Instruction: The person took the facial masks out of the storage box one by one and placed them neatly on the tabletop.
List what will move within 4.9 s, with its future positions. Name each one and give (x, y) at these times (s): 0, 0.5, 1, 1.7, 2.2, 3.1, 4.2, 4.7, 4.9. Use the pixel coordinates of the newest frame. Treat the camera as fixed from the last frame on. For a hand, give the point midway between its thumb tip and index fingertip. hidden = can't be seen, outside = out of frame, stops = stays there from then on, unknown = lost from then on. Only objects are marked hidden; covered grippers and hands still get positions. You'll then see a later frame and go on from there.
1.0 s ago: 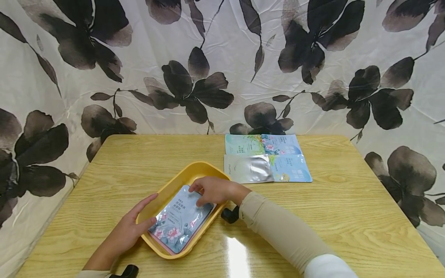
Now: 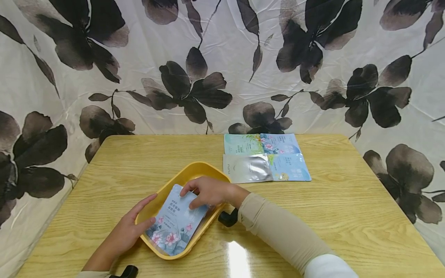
blue floral facial mask packet: (177, 219) (174, 221) (180, 215) (216, 183) (251, 171) (253, 195) (252, 192) stops
right hand: (180, 201) (173, 214) (179, 205) (218, 175) (252, 166) (251, 188) (258, 180) (261, 180) (262, 179)

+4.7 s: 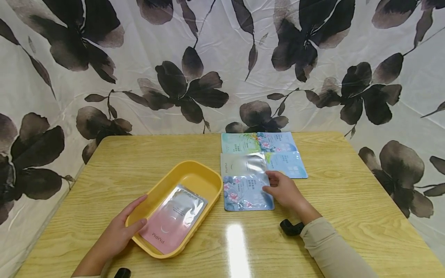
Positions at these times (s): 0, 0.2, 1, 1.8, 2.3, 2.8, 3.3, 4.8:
pink and silver facial mask packet: (173, 219) (173, 219) (173, 219) (173, 219) (173, 219) (172, 219) (170, 220) (204, 186)
right hand: (258, 178) (260, 178) (225, 168) (178, 184) (176, 192) (175, 195) (172, 197) (216, 167)

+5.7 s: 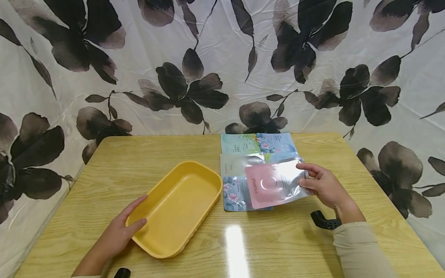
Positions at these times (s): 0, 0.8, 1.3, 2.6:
pink and silver facial mask packet: (278, 184) (307, 186) (300, 190) (295, 192)
right hand: (289, 174) (316, 179) (307, 182) (303, 180)

